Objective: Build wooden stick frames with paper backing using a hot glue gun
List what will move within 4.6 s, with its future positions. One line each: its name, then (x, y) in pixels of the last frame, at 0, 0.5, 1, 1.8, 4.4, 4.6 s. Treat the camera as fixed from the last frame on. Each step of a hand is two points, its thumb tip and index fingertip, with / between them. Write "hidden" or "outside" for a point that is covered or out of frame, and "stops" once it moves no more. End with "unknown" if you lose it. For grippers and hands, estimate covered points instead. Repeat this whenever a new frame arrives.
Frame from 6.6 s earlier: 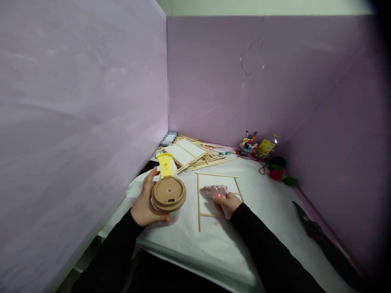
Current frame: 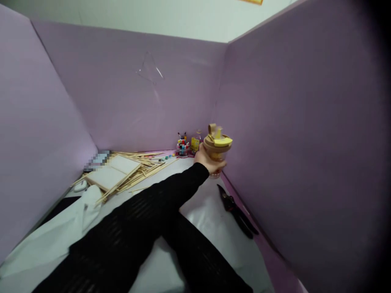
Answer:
pink hot glue gun: hidden hidden (152, 207) (152, 212) hidden (168, 193)

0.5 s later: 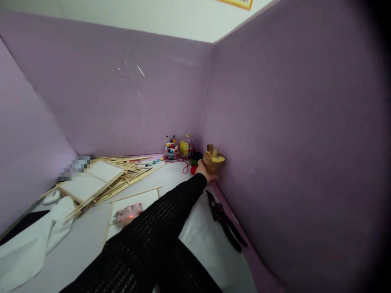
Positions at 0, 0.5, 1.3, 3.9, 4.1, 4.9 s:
pink hot glue gun: hidden (136, 219) (140, 227) hidden (158, 203) (159, 206)

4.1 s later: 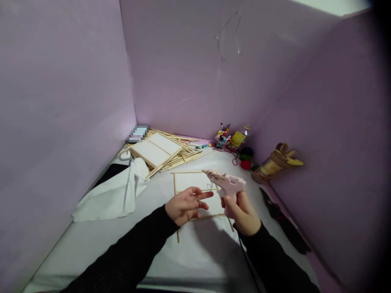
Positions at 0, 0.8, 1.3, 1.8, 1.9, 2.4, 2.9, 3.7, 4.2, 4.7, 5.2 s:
pink hot glue gun: (229, 184) (228, 186) (236, 185) (242, 184) stops
left hand: (199, 205)/(200, 195) (189, 200)/(186, 187) (185, 194)/(182, 186) (172, 181)/(169, 178) (167, 179)/(164, 176) (168, 182)/(164, 178) (168, 178)/(164, 173) (171, 179)/(166, 171) (170, 178)/(164, 167) (175, 180)/(168, 170) (175, 181)/(168, 171)

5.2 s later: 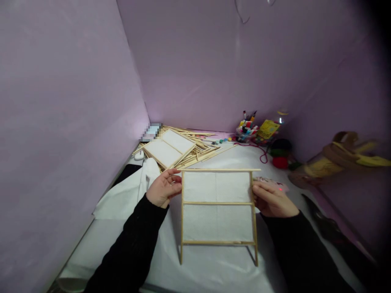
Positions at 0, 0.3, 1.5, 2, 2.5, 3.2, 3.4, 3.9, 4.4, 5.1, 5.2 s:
wooden stick frame with paper backing: (218, 206) (224, 205) (288, 201) (245, 208) (282, 201) (244, 185) (244, 182) (235, 182) (232, 180) (215, 179) (216, 178)
left hand: (184, 186)/(178, 172) (184, 183)/(181, 172) (190, 198)/(183, 201) (186, 203)/(181, 204) (179, 204)/(176, 203) unknown
right hand: (252, 187)/(253, 193) (250, 186)/(251, 190) (278, 186)/(263, 186) unknown

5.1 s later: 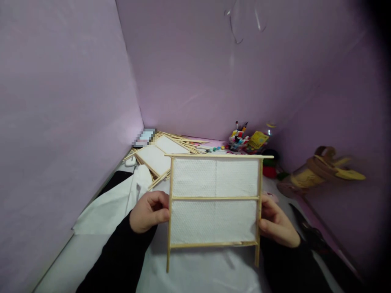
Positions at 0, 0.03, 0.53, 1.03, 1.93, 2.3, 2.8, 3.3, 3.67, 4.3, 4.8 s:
wooden stick frame with paper backing: (215, 200) (215, 199) (210, 195) (226, 239) (225, 236) (214, 190) (212, 190) (211, 191) (212, 180) (215, 175) (234, 236)
left hand: (171, 215)/(167, 212) (171, 213)/(167, 212) (172, 194)/(167, 196) (169, 209)/(176, 208) (174, 209)/(177, 205) (183, 197)/(177, 194) (183, 195)/(178, 191) (184, 197)/(179, 192) (169, 183)/(179, 181) (167, 176)/(168, 172) (290, 195)/(293, 192)
right hand: (259, 221)/(250, 202) (260, 222)/(250, 202) (258, 228)/(251, 210) (269, 217)/(270, 216) (273, 223)/(266, 210) unknown

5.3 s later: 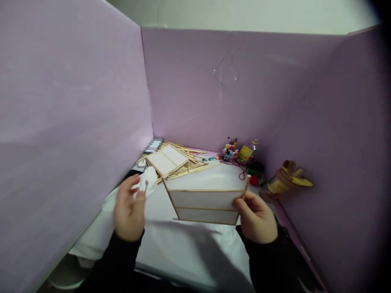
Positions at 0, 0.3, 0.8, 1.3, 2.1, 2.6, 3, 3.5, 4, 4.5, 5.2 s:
wooden stick frame with paper backing: (206, 207) (204, 220) (202, 216) (202, 215) (201, 213) (200, 214) (201, 214) (202, 217) (202, 216) (218, 227) (176, 187)
right hand: (236, 200)/(235, 197) (243, 212)/(244, 212) (241, 217)/(239, 209) (229, 216)/(228, 211) (225, 216)/(224, 210) (223, 213)/(220, 211) (239, 216)/(255, 207) (246, 220)/(241, 217) (240, 227)/(238, 213) (235, 229)/(228, 221) (220, 222)/(217, 200)

